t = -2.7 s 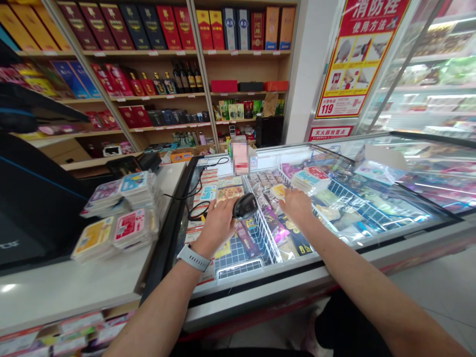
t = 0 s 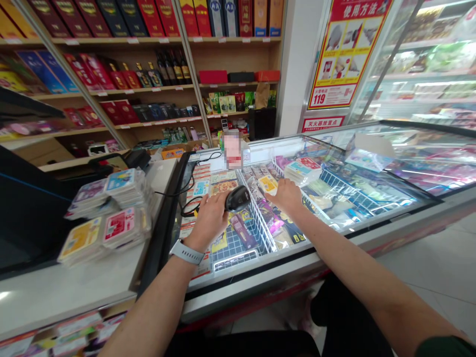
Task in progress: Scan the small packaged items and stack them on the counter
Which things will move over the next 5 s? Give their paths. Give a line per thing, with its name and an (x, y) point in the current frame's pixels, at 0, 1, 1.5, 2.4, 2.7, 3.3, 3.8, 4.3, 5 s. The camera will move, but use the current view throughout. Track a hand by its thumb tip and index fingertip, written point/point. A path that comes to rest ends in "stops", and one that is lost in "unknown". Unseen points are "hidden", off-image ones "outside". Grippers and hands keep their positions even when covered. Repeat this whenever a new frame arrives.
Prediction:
clear pack with yellow label: (269, 184) (265, 181) (265, 176) (264, 171) stops
right hand: (267, 193)/(279, 185) (274, 192)/(272, 174) (273, 188)/(272, 171) (270, 185)/(272, 169) stops

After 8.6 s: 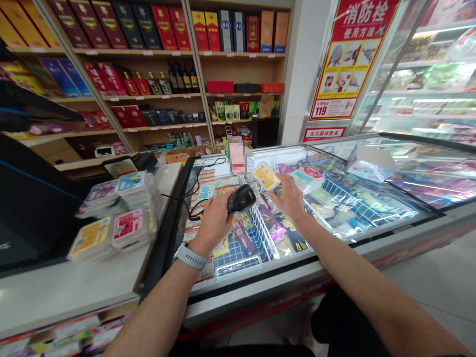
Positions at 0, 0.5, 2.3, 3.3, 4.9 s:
clear pack with yellow label: (266, 178) (265, 177) (144, 210) (89, 237) (95, 234)
right hand: (270, 190)/(275, 175) (269, 190)/(274, 174) (144, 231)/(160, 204) (54, 262)/(112, 223) (210, 186)/(218, 183)

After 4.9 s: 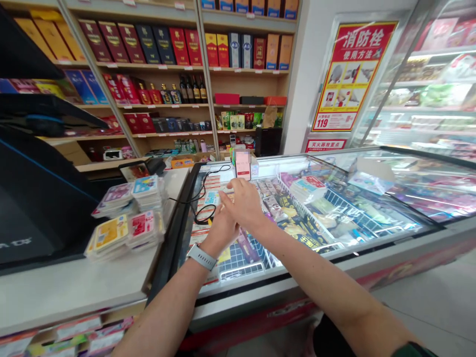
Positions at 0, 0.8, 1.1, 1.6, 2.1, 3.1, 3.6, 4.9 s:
clear pack with blue label: (304, 186) (304, 186) (304, 186) (302, 185) (302, 187) (302, 186) (305, 185) (296, 181)
right hand: (220, 191)/(227, 190) (282, 189)/(279, 190) (294, 188)/(291, 188) (300, 190)/(307, 181) (299, 194)/(313, 181) (303, 191)/(311, 182) (309, 185)/(311, 183) (305, 184)/(306, 174)

